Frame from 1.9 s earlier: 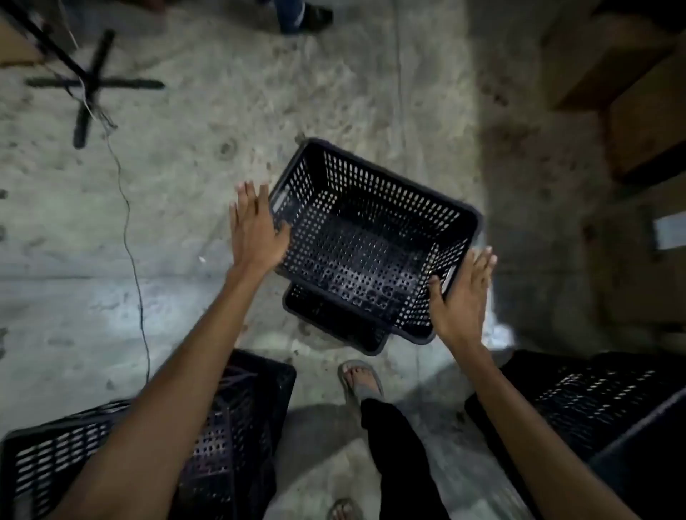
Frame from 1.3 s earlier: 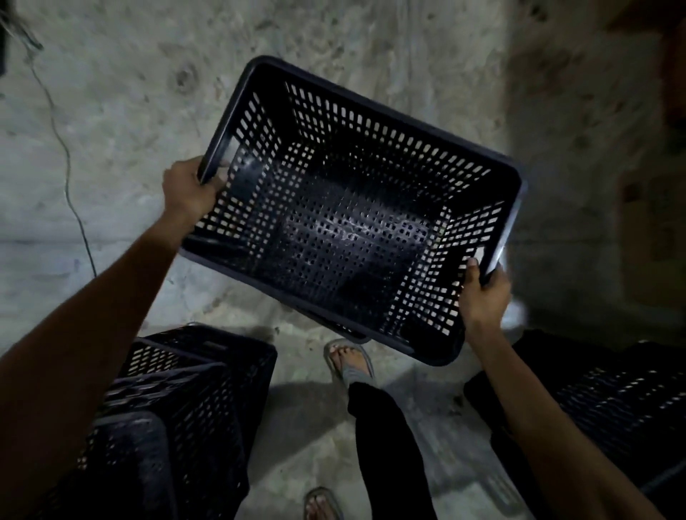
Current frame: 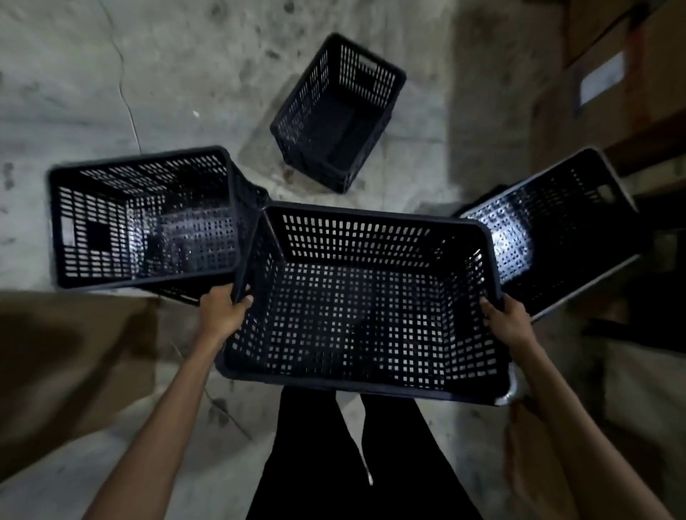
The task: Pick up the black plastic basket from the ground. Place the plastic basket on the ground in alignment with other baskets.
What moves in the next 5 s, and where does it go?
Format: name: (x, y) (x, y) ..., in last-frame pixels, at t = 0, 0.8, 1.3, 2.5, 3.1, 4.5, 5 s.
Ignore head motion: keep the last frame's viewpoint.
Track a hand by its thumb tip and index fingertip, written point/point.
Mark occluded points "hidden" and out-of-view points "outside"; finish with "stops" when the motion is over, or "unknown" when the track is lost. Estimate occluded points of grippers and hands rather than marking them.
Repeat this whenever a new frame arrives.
black perforated plastic basket: (364, 303) (356, 269) (349, 253) (340, 258) (340, 258) hidden hidden
black perforated plastic basket: (552, 234) (552, 234) (552, 234) (552, 234) (505, 246) (346, 253) (352, 258)
left hand: (250, 296)/(248, 290) (287, 276)/(277, 279) (285, 264)/(275, 265) (439, 280)/(427, 267) (484, 264)/(457, 266) (275, 232)/(271, 245) (270, 240)/(268, 243)
right hand: (481, 300)/(484, 304) (417, 273)/(423, 272) (408, 257)/(421, 253) (535, 273)/(550, 259) (611, 208)/(635, 184) (440, 249)/(442, 254) (429, 251)/(435, 250)

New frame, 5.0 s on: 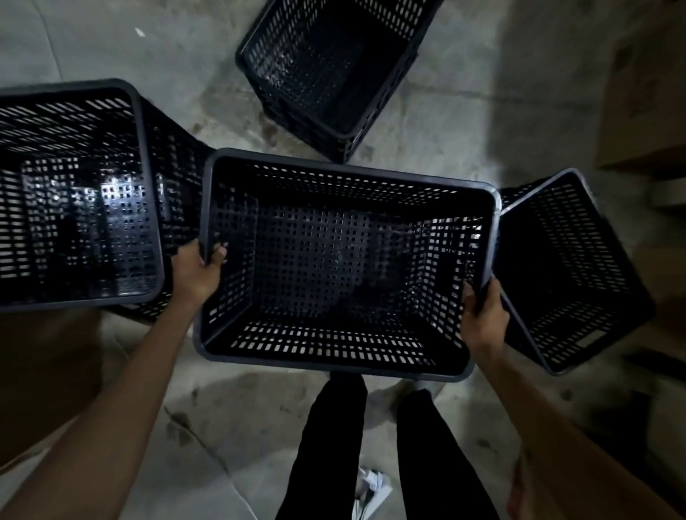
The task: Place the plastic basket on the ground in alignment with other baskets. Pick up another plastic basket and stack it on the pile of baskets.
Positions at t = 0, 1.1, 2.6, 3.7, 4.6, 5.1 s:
black perforated plastic basket: (348, 266) (353, 266) (342, 264) (341, 273) (340, 313) (340, 313)
black perforated plastic basket: (334, 66) (334, 66) (334, 66) (334, 66) (334, 66) (335, 44)
left hand: (219, 249)/(218, 251) (221, 251)/(220, 250) (218, 249)/(199, 228) (229, 276)/(202, 223) (334, 84)/(303, 85) (305, 109)/(277, 107)
right hand: (469, 284)/(477, 279) (470, 292)/(474, 288) (464, 297)/(480, 289) (456, 291)/(486, 251) (428, 44)/(426, 12) (411, 17)/outside

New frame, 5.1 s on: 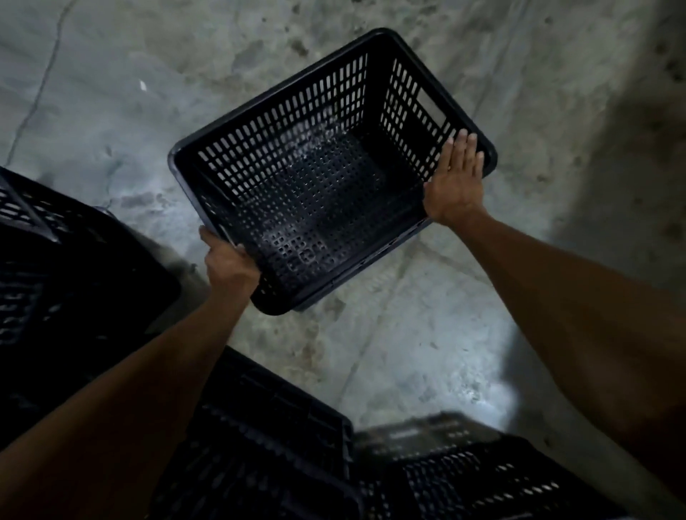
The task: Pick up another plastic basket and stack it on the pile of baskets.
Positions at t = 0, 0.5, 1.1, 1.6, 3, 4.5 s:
black perforated plastic basket: (330, 174) (334, 169) (389, 258) hidden hidden hidden
left hand: (234, 245)/(196, 229) (230, 248)/(203, 228) (241, 262)/(235, 245) unknown
right hand: (428, 183)/(455, 142) (452, 192)/(480, 139) (509, 278)/(511, 272) unknown

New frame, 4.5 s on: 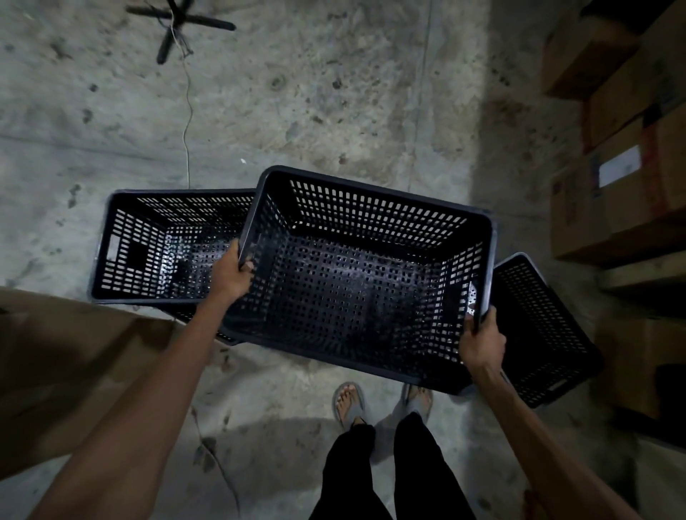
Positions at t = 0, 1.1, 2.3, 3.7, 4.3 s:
black perforated plastic basket: (359, 281) (372, 291) (371, 287) (371, 288) (375, 281)
left hand: (247, 263)/(243, 247) (261, 279)/(259, 268) (260, 280)/(249, 258) (259, 270)/(255, 258) (263, 262)/(260, 250)
right hand: (471, 317)/(478, 318) (486, 330)/(491, 324) (486, 325)/(493, 320) (486, 320)/(493, 310) (487, 315)/(492, 311)

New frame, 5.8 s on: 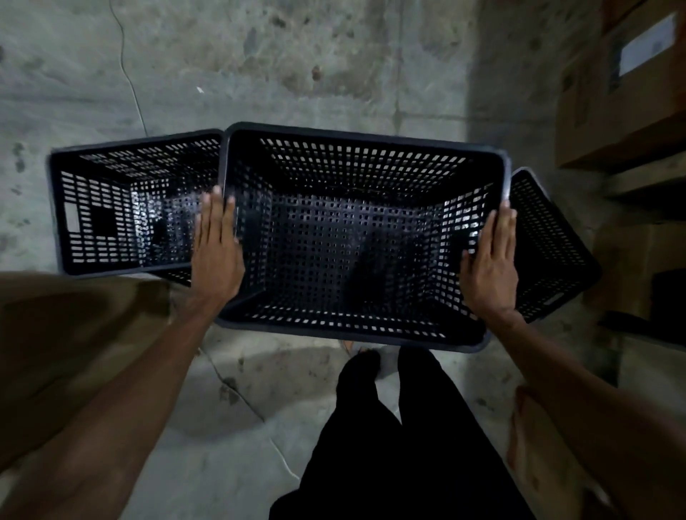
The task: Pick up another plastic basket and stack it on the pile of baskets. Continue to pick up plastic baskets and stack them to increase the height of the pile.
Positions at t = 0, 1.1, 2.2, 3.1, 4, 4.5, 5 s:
black perforated plastic basket: (362, 238) (365, 245) (361, 244) (363, 242) (356, 264) stops
left hand: (230, 239)/(225, 197) (226, 254)/(219, 205) (231, 249)/(226, 202) (233, 254)/(229, 203) (278, 212)/(254, 174) (620, 173)/(618, 155) (489, 206)/(482, 181)
right hand: (469, 248)/(497, 215) (492, 267)/(528, 221) (491, 253)/(523, 213) (476, 258)/(518, 217) (503, 248)/(532, 218) (621, 302)/(637, 292) (562, 292)/(593, 301)

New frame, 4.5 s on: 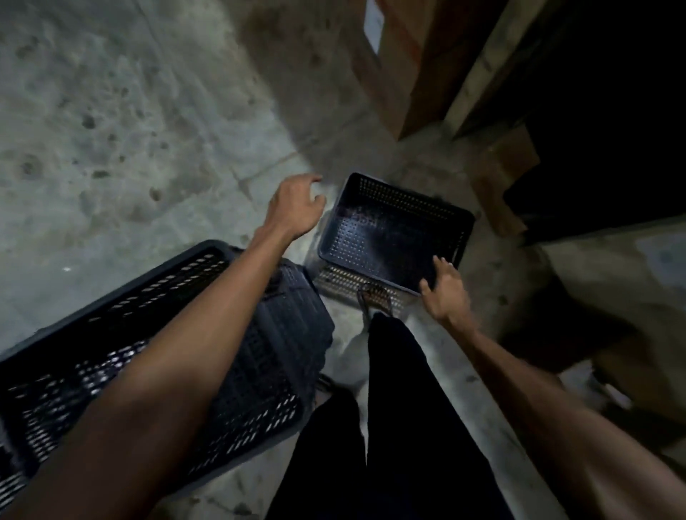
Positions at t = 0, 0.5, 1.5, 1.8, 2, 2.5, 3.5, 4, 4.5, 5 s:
black perforated plastic basket: (394, 236) (400, 227) (381, 152) (132, 163) outside outside outside outside outside outside
left hand: (319, 196)/(318, 177) (337, 226)/(318, 209) (223, 137)/(218, 126) outside outside outside outside outside outside outside
right hand: (426, 279)/(440, 258) (442, 258)/(472, 249) (527, 202)/(524, 200) (454, 139)/(443, 152) (281, 121)/(293, 135) outside/(52, 183) (131, 447)/(71, 359) (150, 432)/(111, 346) (161, 422)/(129, 340) (181, 422)/(134, 345)

